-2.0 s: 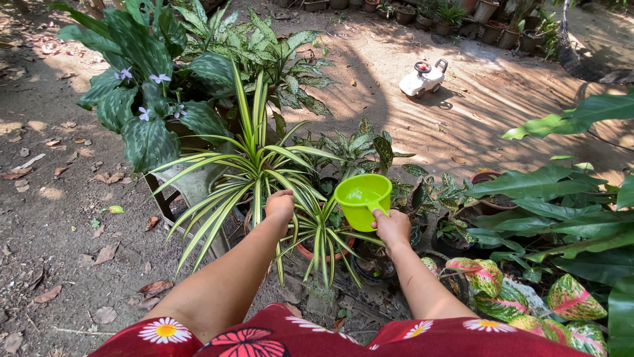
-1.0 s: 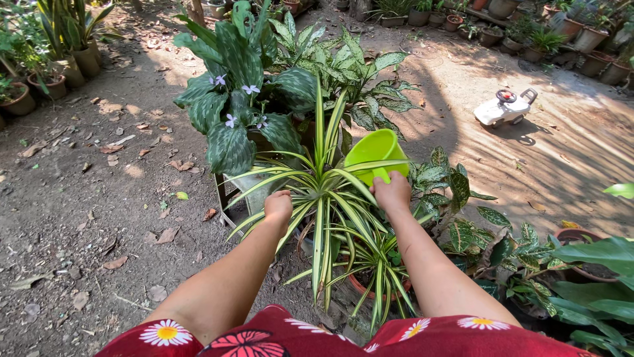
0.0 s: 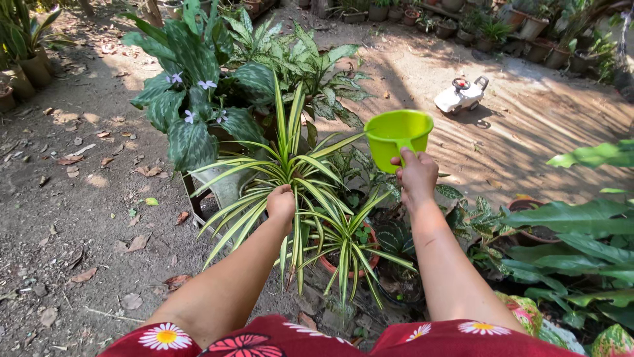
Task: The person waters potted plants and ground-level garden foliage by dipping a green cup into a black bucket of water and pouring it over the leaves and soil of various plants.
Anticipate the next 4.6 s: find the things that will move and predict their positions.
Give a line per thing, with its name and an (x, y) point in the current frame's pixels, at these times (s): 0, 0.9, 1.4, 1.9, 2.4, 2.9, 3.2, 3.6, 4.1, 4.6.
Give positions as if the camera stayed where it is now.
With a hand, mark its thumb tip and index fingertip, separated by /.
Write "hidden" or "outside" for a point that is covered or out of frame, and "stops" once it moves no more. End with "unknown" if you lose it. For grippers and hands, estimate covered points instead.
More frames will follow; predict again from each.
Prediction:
green plastic dipper cup: (398, 139) (339, 141) (354, 157) (354, 146) (354, 155) (343, 116) (293, 57) (276, 40) (327, 109) (372, 131)
left hand: (288, 197)/(290, 187) (272, 165)/(275, 161) (275, 171)/(279, 167) (270, 173)/(274, 168) (272, 177)/(276, 172) (259, 162)/(261, 154) (231, 146)/(233, 137) (216, 131)/(219, 123) (266, 147)/(270, 140) (281, 141)/(284, 138)
right hand: (404, 148)/(403, 153) (335, 159)/(344, 157) (354, 168)/(356, 172) (343, 170)/(356, 163) (359, 163)/(359, 167) (347, 123)/(346, 122) (289, 89)/(292, 80) (270, 83)/(276, 68) (341, 113)/(338, 116) (377, 151)/(377, 149)

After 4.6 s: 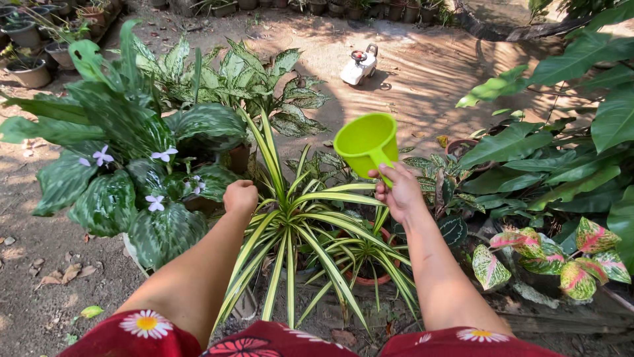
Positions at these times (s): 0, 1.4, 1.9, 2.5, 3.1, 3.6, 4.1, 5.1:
green plastic dipper cup: (368, 144) (293, 121) (293, 130) (322, 124) (335, 127) (320, 117) (285, 115) (342, 121)
left hand: (249, 185)/(248, 179) (202, 240)/(201, 234) (202, 270)/(197, 272) (298, 247)/(296, 226) (301, 221)/(300, 201) (298, 244)/(300, 224) (199, 348)/(209, 323) (289, 227)/(283, 215)
right hand: (384, 164)/(379, 160) (318, 147)/(311, 144) (317, 159)/(310, 155) (351, 162)/(344, 155) (370, 167)/(362, 161) (358, 160)/(348, 154) (329, 158)/(318, 152) (379, 167)/(370, 158)

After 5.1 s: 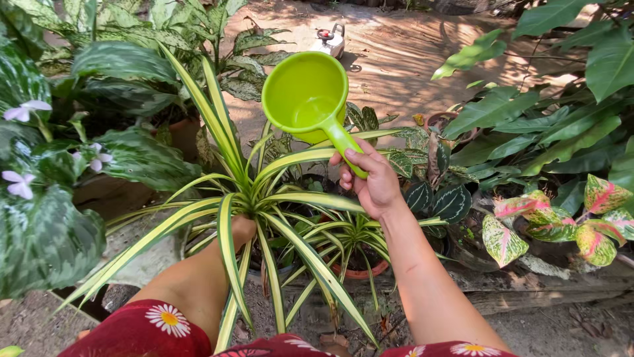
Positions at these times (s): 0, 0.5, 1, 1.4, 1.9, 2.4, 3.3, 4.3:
green plastic dipper cup: (306, 98) (298, 87) (286, 64) (379, 145) outside outside outside outside
left hand: (261, 220)/(254, 207) (242, 236)/(236, 224) (155, 323)/(141, 322) (292, 339)/(275, 341) (452, 319)/(437, 299) outside/(600, 340) outside outside
right hand: (350, 150)/(340, 140) (348, 144)/(334, 133) (346, 135)/(329, 125) (458, 170)/(425, 174) outside outside outside outside

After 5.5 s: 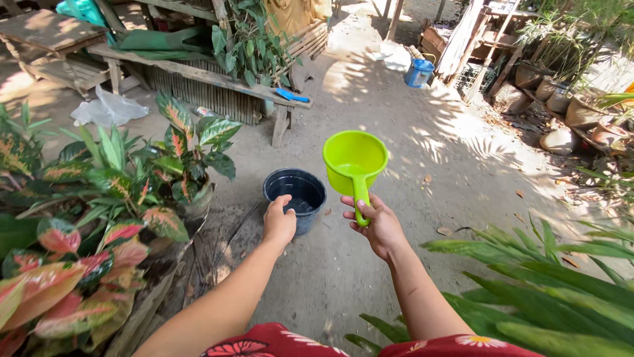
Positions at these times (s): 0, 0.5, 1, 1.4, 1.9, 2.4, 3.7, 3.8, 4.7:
green plastic dipper cup: (355, 163) (363, 125) (366, 114) (354, 106) (350, 129) (335, 176) (325, 179) (324, 171) (307, 133)
left hand: (291, 209)/(289, 196) (303, 163)/(302, 153) (314, 145)/(310, 137) (321, 132)/(315, 125) (313, 132)/(307, 127) (298, 154)/(291, 149) (290, 172)/(281, 168) (293, 166)/(284, 162) (306, 144)/(290, 143)
right hand: (361, 201)/(353, 190) (365, 157)/(360, 150) (374, 139)/(367, 135) (367, 130)/(360, 126) (358, 145)/(356, 145) (338, 186)/(335, 189) (340, 177)/(342, 193) (340, 168)/(342, 183) (326, 127)/(322, 140)

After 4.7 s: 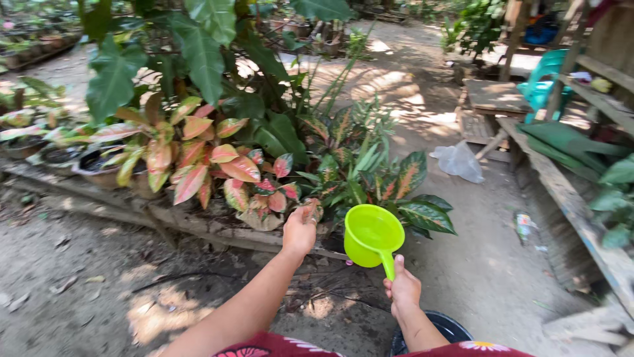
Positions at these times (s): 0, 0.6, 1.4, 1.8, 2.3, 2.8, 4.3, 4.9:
green plastic dipper cup: (372, 236) (441, 266) (519, 271) (519, 236) (482, 179) (444, 155) (377, 111) (345, 105)
left hand: (312, 220)/(308, 207) (409, 247)/(409, 234) (489, 253)/(485, 236) (487, 226)/(482, 212) (451, 182)/(445, 172) (414, 166)/(405, 159) (366, 126)/(355, 125) (339, 117)/(333, 117)
right hand: (400, 256)/(389, 265) (479, 299)/(462, 310) (565, 305)/(542, 317) (560, 261)/(544, 277) (515, 195)/(503, 210) (472, 165)/(463, 178) (386, 114)/(386, 118) (348, 105)/(350, 109)

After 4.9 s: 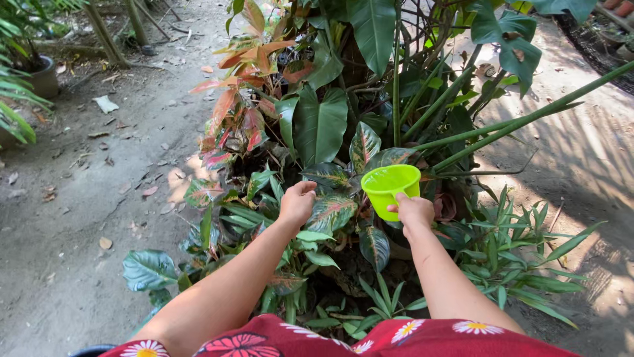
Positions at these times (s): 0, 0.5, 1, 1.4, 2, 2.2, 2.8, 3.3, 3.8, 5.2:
green plastic dipper cup: (391, 190) (388, 190) (390, 186) (417, 198) (451, 210) (451, 209) (443, 210) (456, 216) (458, 231) (519, 221)
left hand: (313, 194)/(314, 186) (321, 190)/(323, 182) (324, 189)/(327, 181) (344, 184)/(346, 177) (366, 190)/(369, 184) (368, 192)/(371, 186) (373, 195)/(376, 189) (371, 195)/(375, 189) (379, 191)/(384, 184) (448, 197)/(449, 191)
right hand: (398, 195)/(399, 204) (394, 196)/(394, 203) (398, 192)/(398, 198) (425, 202)/(425, 207) (445, 215)/(446, 222) (446, 213)/(447, 218) (453, 212)/(453, 218) (464, 220)/(463, 226) (465, 236)/(462, 240) (511, 233)/(511, 234)

